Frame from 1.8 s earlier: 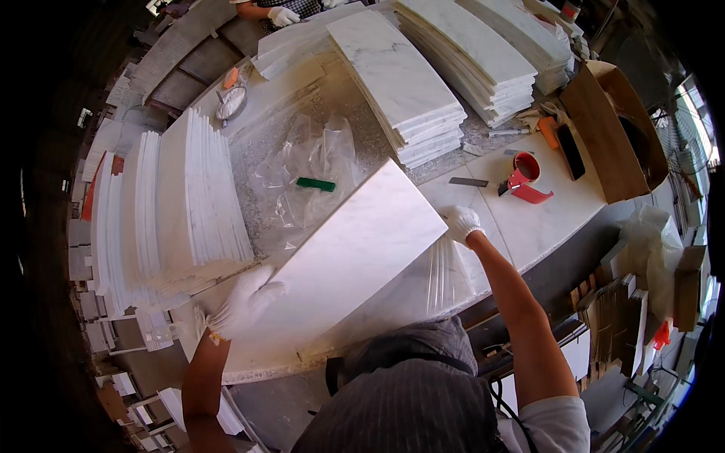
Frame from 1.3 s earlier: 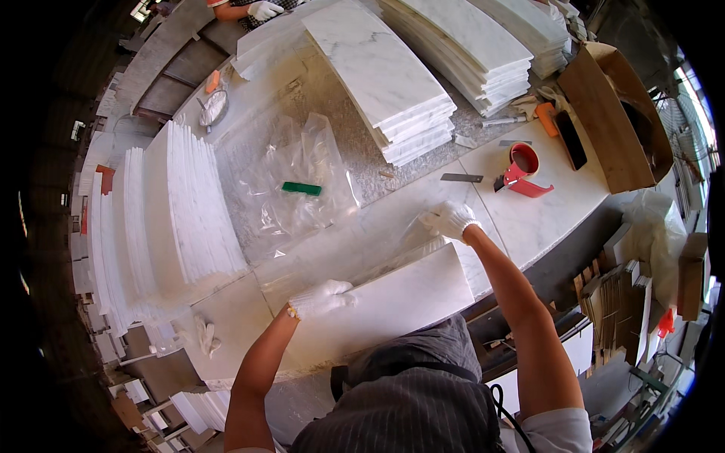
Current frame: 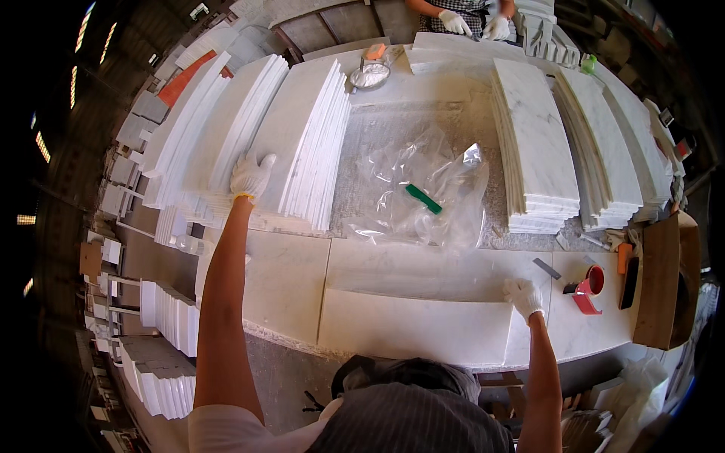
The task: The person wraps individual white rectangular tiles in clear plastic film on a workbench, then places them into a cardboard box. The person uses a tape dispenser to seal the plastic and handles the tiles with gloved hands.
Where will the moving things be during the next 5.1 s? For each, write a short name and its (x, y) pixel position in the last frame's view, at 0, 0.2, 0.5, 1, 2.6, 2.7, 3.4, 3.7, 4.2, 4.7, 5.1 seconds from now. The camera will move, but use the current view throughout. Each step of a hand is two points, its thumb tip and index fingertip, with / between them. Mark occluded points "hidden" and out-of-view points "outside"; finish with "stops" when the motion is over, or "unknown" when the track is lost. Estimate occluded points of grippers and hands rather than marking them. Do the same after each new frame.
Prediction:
white marble tile: (288, 131) (288, 131) (288, 131) (296, 128) (432, 323) (431, 327) (420, 327) stops
left hand: (267, 158)/(253, 150) (279, 149)/(262, 145) (293, 152)/(269, 150) (320, 133)/(303, 107) (396, 342)/(406, 330) (396, 348)/(407, 336) (374, 338)/(371, 320) (336, 314)/(322, 301) (336, 315)/(323, 308) (447, 342)/(452, 314) (466, 341)/(472, 314)
right hand: (508, 281)/(505, 291) (511, 283)/(508, 293) (511, 284)/(509, 294) (510, 286)/(507, 295) (505, 280)/(502, 284) (505, 280)/(502, 284) (507, 280)/(505, 288) (511, 278)/(506, 285) (511, 279)/(505, 285) (509, 278)/(507, 276) (525, 275)/(520, 271)

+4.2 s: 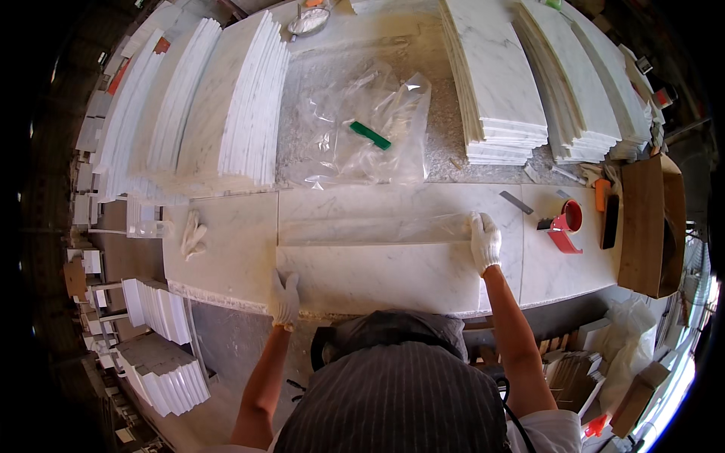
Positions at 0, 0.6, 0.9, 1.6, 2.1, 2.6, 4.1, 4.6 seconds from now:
clear plastic film: (379, 221) (379, 214) (381, 214) (392, 252) (391, 269) (385, 272) stops
left hand: (294, 274)/(281, 270) (411, 289)/(412, 257) (432, 287)/(433, 256) (318, 267)/(315, 260) (320, 291)/(320, 280) (450, 327)/(475, 308) (314, 261)/(298, 242) (228, 149)/(211, 131)
right hand: (475, 214)/(470, 221) (473, 213)/(470, 211) (489, 208)/(483, 205) (496, 259)/(491, 253) (485, 298)/(484, 294) (493, 313)/(492, 308) (471, 272)/(483, 251) (470, 273)/(483, 250)

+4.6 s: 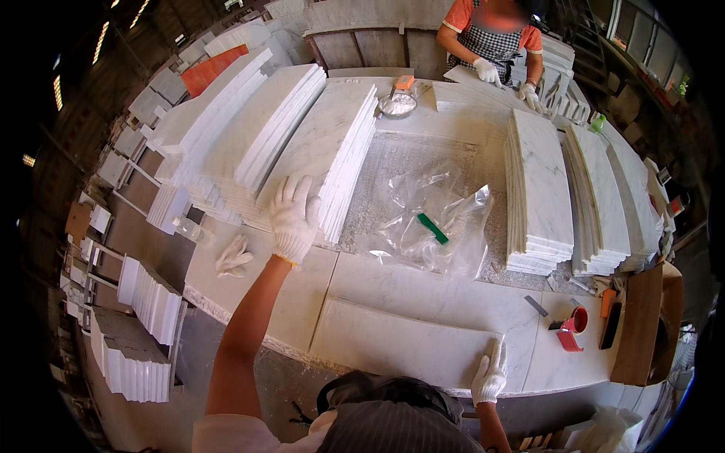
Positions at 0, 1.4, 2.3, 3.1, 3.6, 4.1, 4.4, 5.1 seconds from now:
white marble tile: (317, 145) (307, 149) (419, 299) (424, 351) (434, 354) (441, 361) stops
left hand: (317, 202)/(305, 180) (328, 148)/(318, 133) (357, 275)/(352, 277) (397, 324)/(390, 325) (337, 293)/(329, 265) (328, 300)/(318, 278) (326, 299)/(317, 279) (326, 287)/(323, 270)
right hand: (486, 358)/(500, 341) (481, 360)/(494, 342) (488, 357)/(501, 341) (489, 359)/(489, 347) (485, 358)/(493, 343) (479, 354)/(493, 342) (480, 354)/(496, 340) (470, 399)/(489, 398)

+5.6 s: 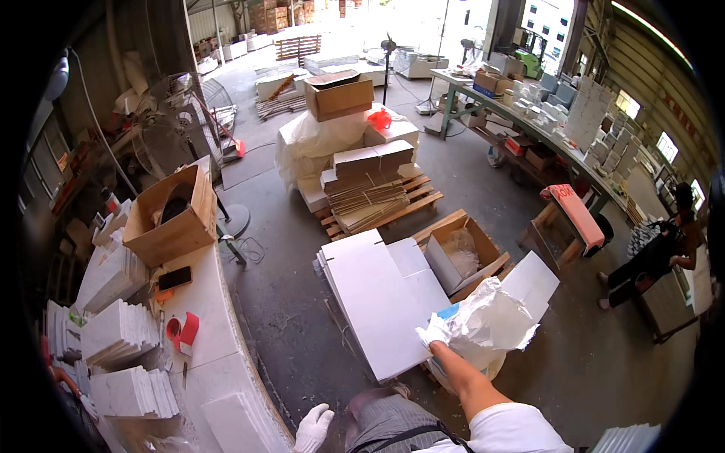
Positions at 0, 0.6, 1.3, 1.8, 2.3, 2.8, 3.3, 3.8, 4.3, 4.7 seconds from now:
white folding cardboard box: (376, 300) (376, 302) (407, 265) (403, 331) (407, 330) (411, 316) (399, 325) (388, 334) (399, 323) (406, 323)
left hand: (328, 416)/(323, 407) (364, 370)/(360, 369) (368, 338)/(360, 337) (400, 373)/(390, 370) (395, 366)/(386, 367) (374, 341)/(367, 346) (353, 356)/(346, 332) (347, 351)/(343, 339) (358, 332)/(358, 322) (357, 351)/(357, 339)
right hand: (416, 330)/(435, 314) (410, 346)/(422, 338) (422, 308)/(412, 281) (431, 339)/(425, 338) (425, 350)/(423, 340) (399, 332)/(382, 314) (390, 319)/(378, 303) (395, 323)/(398, 322) (427, 293)/(423, 269) (436, 290)/(443, 297)

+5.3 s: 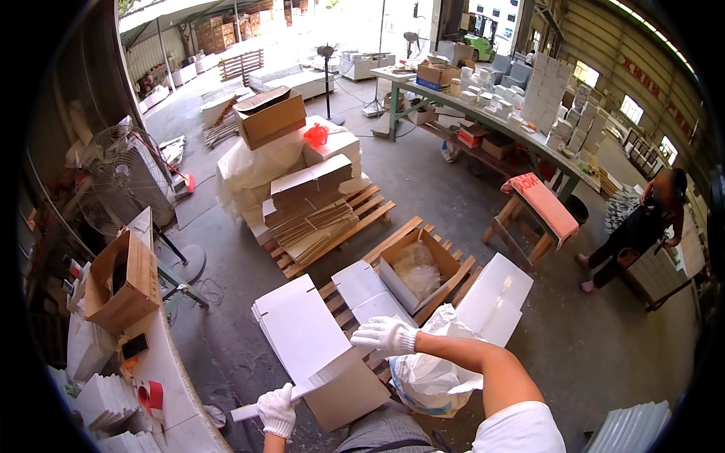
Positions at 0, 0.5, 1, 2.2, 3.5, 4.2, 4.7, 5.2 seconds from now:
white folding cardboard box: (331, 385) (326, 378) (327, 368) (329, 379) (333, 383) (329, 383) (320, 389) (292, 396)
left hand: (296, 402)/(289, 391) (293, 395)/(281, 380) (277, 377)/(276, 367) (295, 379)/(291, 371) (271, 411)/(256, 400) (254, 422)/(245, 413) (251, 446)/(228, 436) outside
right hand: (369, 354)/(353, 339) (366, 349)/(353, 333) (355, 334)/(351, 330) (325, 359)/(320, 353) (331, 362)/(327, 359) (329, 366)/(325, 362) (326, 383)/(324, 377) (277, 411)/(263, 407)

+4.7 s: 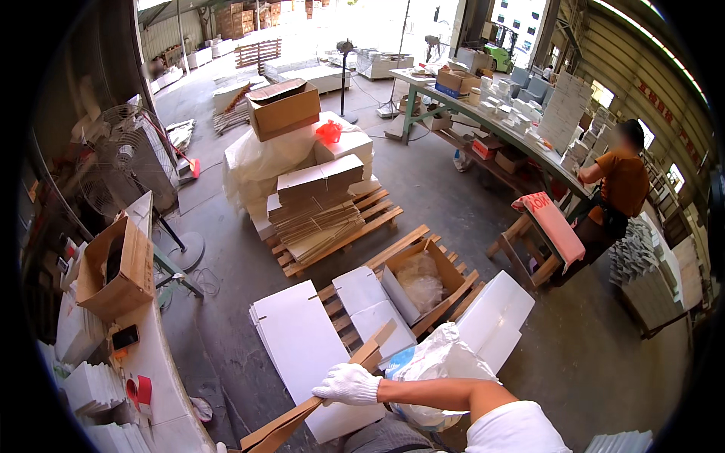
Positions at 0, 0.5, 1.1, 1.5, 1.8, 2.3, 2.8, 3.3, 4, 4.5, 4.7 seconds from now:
white folding cardboard box: (317, 402) (291, 407) outside outside outside outside outside hidden hidden hidden hidden
left hand: outside/(222, 449) outside unknown
right hand: (326, 399)/(324, 393) (275, 429)/(261, 425) unknown

